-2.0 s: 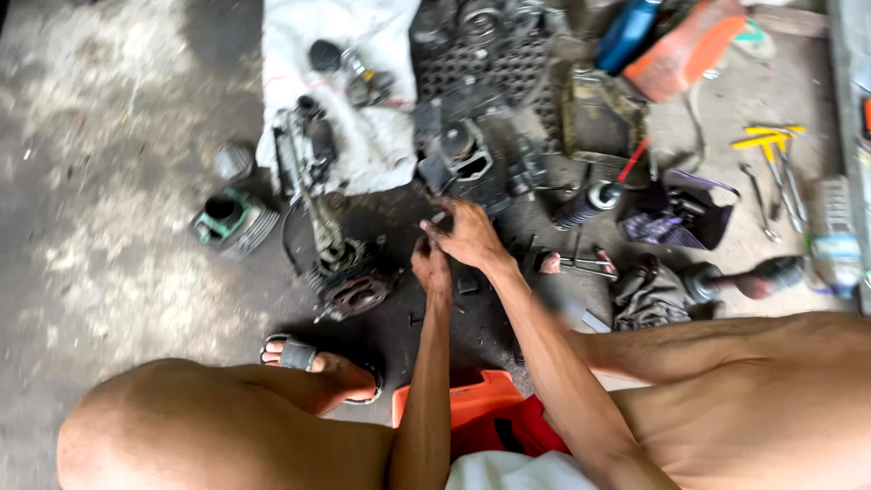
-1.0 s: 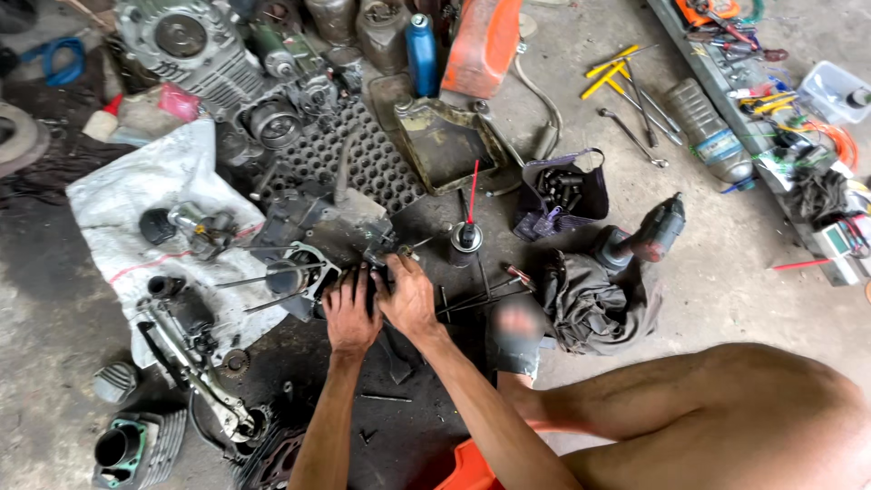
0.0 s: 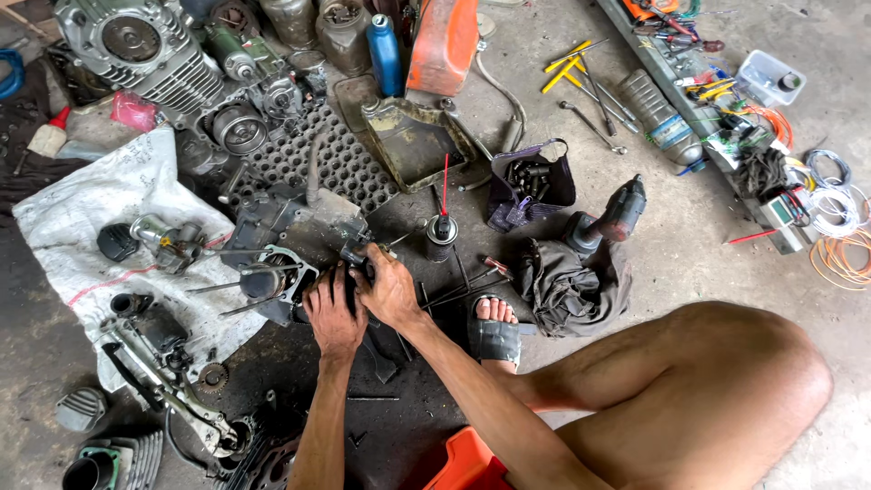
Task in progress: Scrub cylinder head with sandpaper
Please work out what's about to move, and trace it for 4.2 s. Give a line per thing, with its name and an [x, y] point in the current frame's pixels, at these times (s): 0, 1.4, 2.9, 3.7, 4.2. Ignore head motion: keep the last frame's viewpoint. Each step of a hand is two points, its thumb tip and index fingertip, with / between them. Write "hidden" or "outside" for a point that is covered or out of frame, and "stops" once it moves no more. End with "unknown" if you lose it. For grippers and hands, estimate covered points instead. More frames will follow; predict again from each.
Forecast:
brown sandpaper sheet: hidden [520, 124] [303, 278] [272, 367] [238, 375]
left hand: [355, 288]/[342, 263] [393, 209]/[383, 205] [307, 288]/[295, 294] [280, 334]/[282, 330] [248, 343]/[252, 340]
right hand: [352, 272]/[354, 253] [521, 145]/[529, 145] [346, 258]/[330, 227] [273, 320]/[260, 301] [266, 330]/[236, 300]

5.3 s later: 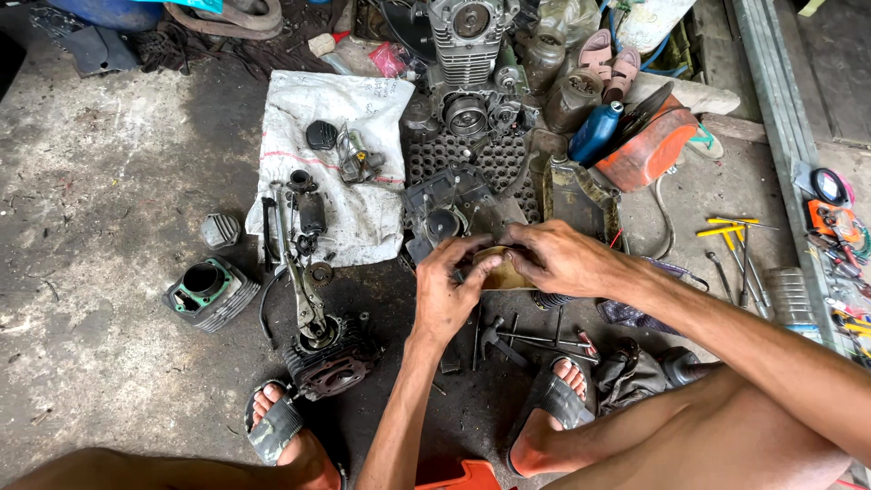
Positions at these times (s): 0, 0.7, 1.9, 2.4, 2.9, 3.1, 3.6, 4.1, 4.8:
dark finned cylinder head: [331, 358] [331, 358] [331, 358] [331, 358] [331, 358] [331, 358] [329, 355] [333, 352] [352, 349]
brown sandpaper sheet: [504, 269] [499, 264] [537, 322] stops
small sandpaper piece: hidden hidden [520, 279] [536, 274] [527, 259] [527, 265] [527, 267] [522, 286] [557, 321]
left hand: [500, 256]/[491, 235] [495, 251]/[493, 250] [509, 278]/[521, 273] [533, 278]/[536, 272] [522, 274]/[512, 249] [518, 282]/[510, 256] [368, 317]/[341, 303] [358, 351]/[332, 338] [369, 317]/[343, 321]
right hand: [514, 257]/[507, 251] [512, 249]/[504, 242] [550, 297]/[543, 259] [534, 283]/[534, 275] [530, 269]/[525, 257] [523, 285]/[515, 264] [526, 277]/[521, 268] [525, 300]/[518, 290] [558, 334]/[547, 313]

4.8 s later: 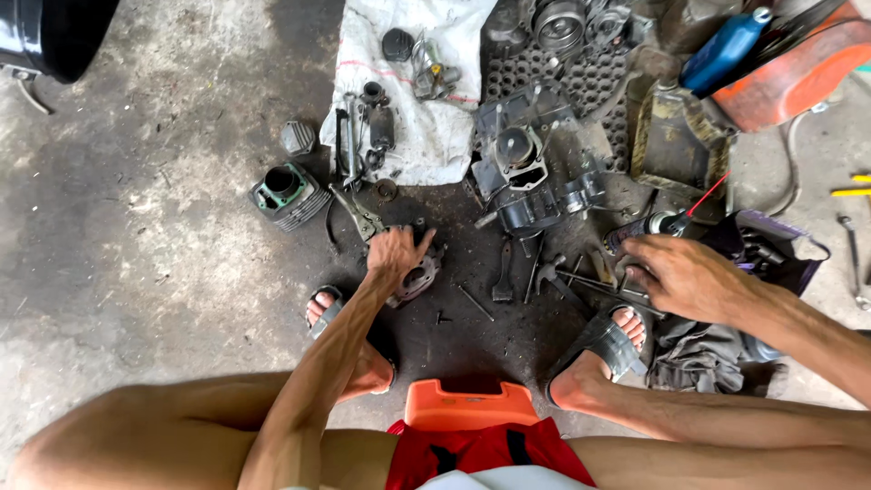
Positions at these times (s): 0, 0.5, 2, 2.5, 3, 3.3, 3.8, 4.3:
dark finned cylinder head: [412, 265] [414, 248] stops
silver locking pliers: [359, 215] [340, 249] [345, 226] stops
small sandpaper piece: [629, 259] [480, 249] [446, 255] [448, 257] [443, 254] [446, 254] [444, 256] [450, 266]
left hand: [430, 235]/[405, 236] [407, 212]/[395, 228] [426, 226]/[413, 244] stops
right hand: [628, 272]/[619, 249] [471, 256]/[476, 256] [443, 257]/[436, 255] [442, 258]/[437, 251] [437, 256]/[432, 254] [447, 253]/[439, 253] [442, 256]/[437, 254] [442, 268]/[440, 262]

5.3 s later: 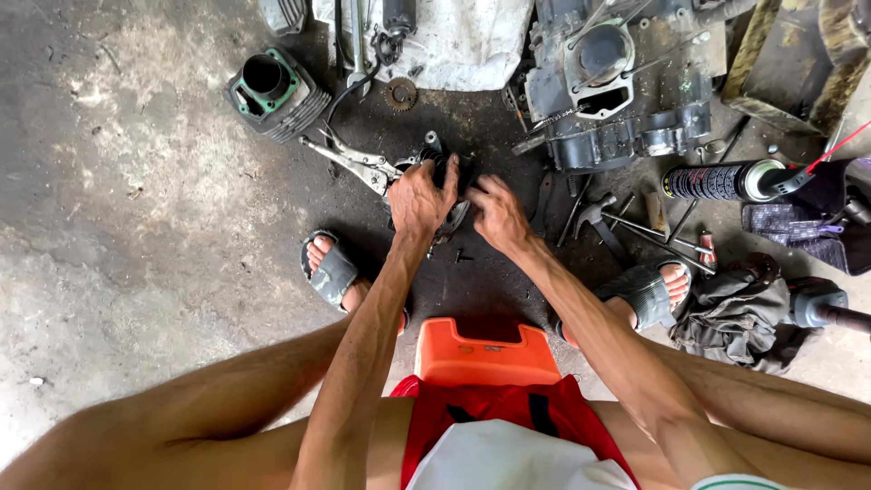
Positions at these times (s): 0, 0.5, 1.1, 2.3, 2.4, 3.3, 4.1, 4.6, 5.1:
small sandpaper piece: [471, 195] [478, 209] [481, 209] [470, 191] [467, 194] [474, 193] [462, 231] stops
right hand: [479, 199]/[466, 203] [468, 209]/[468, 203] [468, 208]/[472, 202] [476, 201]/[462, 188] [478, 210]/[464, 202] [480, 200]/[470, 201] [464, 223]/[463, 216] [461, 223]/[462, 216] [462, 214]/[464, 209]

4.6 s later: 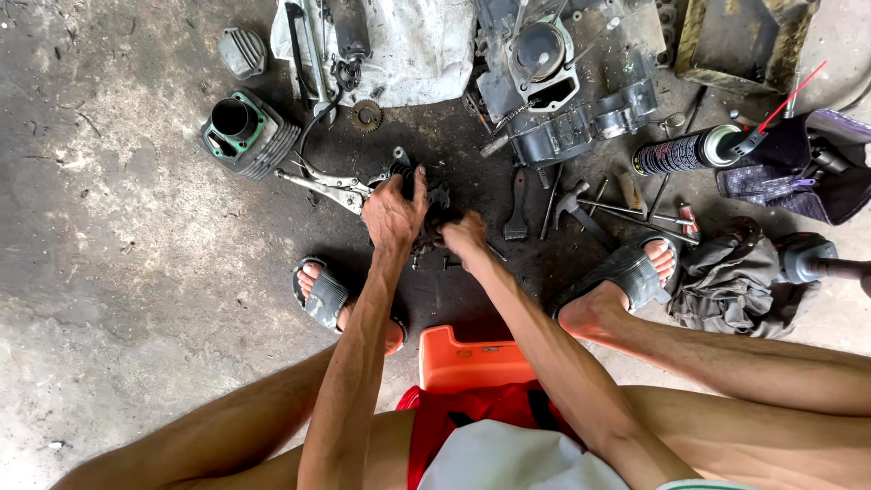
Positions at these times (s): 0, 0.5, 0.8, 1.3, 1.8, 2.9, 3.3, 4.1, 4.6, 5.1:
small sandpaper piece: [442, 229] [442, 233] [447, 227] [452, 223] [458, 215] [453, 208] [450, 204] [451, 205] [460, 200] [449, 206]
left hand: [422, 173]/[405, 199] [423, 174]/[406, 199] [424, 173]/[407, 199] [424, 174]/[408, 200] [424, 175]/[407, 200] [424, 173]/[411, 197] [425, 170]/[412, 195] [421, 172]/[410, 197] [425, 173]/[409, 200] [410, 172]/[398, 176]
right hand: [440, 231]/[440, 224] [439, 222]/[441, 217] [441, 216]/[440, 218] [441, 216]/[445, 213] [448, 209]/[449, 204] [448, 204]/[445, 205] [444, 201]/[442, 203] [445, 206]/[443, 204] [455, 207]/[453, 200] [457, 211]/[450, 195]

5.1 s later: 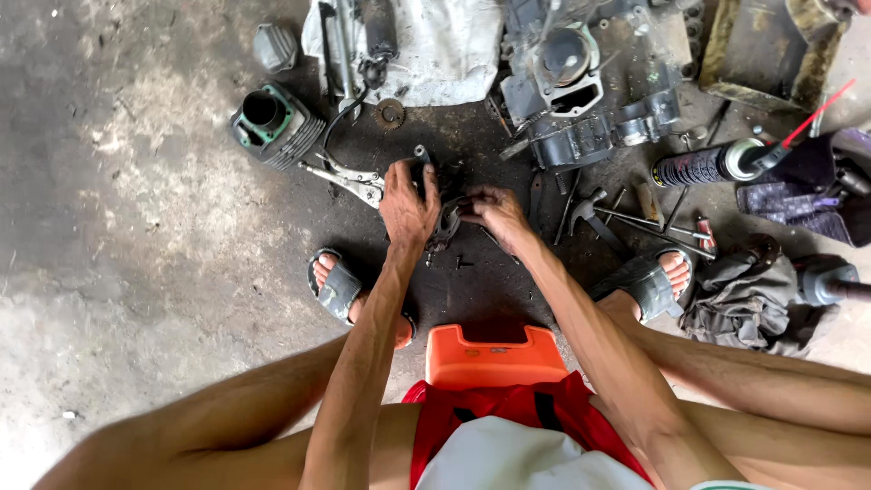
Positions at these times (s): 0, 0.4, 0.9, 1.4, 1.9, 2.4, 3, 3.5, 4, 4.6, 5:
small sandpaper piece: [464, 206] [461, 204] [460, 204] [461, 210] [459, 209] [466, 208] [460, 210] [472, 212] [473, 220] [469, 210] [472, 211]
right hand: [471, 210]/[465, 195] [467, 205]/[462, 209] [473, 214]/[459, 208] [471, 228]/[460, 213] [470, 228]/[458, 217] [467, 226]/[460, 208] [470, 222]/[457, 215] [476, 208]/[466, 207] [469, 219]/[466, 218] [463, 204]/[467, 207] [462, 208]/[467, 205]

